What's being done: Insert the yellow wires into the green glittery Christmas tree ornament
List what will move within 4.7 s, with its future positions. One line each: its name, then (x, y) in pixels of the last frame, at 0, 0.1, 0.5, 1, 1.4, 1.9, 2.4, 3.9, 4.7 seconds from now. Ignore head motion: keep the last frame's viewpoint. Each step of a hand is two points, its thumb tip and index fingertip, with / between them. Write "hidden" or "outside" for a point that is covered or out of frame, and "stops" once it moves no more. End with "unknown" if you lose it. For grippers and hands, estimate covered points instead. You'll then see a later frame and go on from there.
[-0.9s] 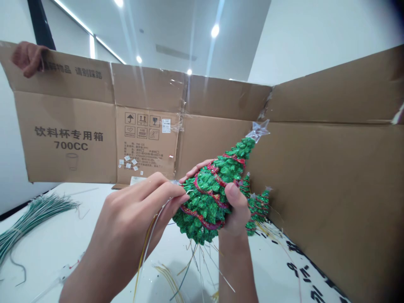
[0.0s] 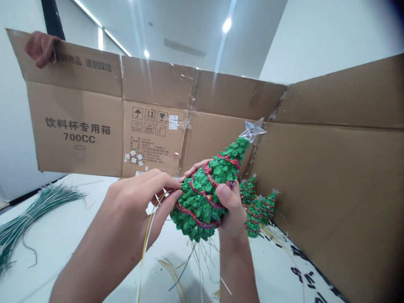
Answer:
green glittery Christmas tree ornament: (210, 190) (204, 189) (174, 193) (179, 189) (194, 187) (201, 184) hidden (172, 204) (173, 207)
yellow and white wire strands: (148, 234) (145, 232) (139, 238) (124, 234) (136, 232) (149, 237) (165, 248) (152, 244) (152, 244)
left hand: (178, 195)/(183, 194) (177, 194)/(178, 195) (159, 189)/(158, 201) (163, 184)/(168, 189) (169, 188)/(178, 190) (170, 185)/(180, 187) (149, 215)/(162, 218) (174, 183)/(170, 186) (173, 188)/(165, 181)
right hand: (215, 185)/(200, 169) (207, 185)/(195, 170) (175, 186)/(174, 177) (194, 178)/(181, 169) (209, 175)/(192, 166) (209, 170)/(198, 164) unknown

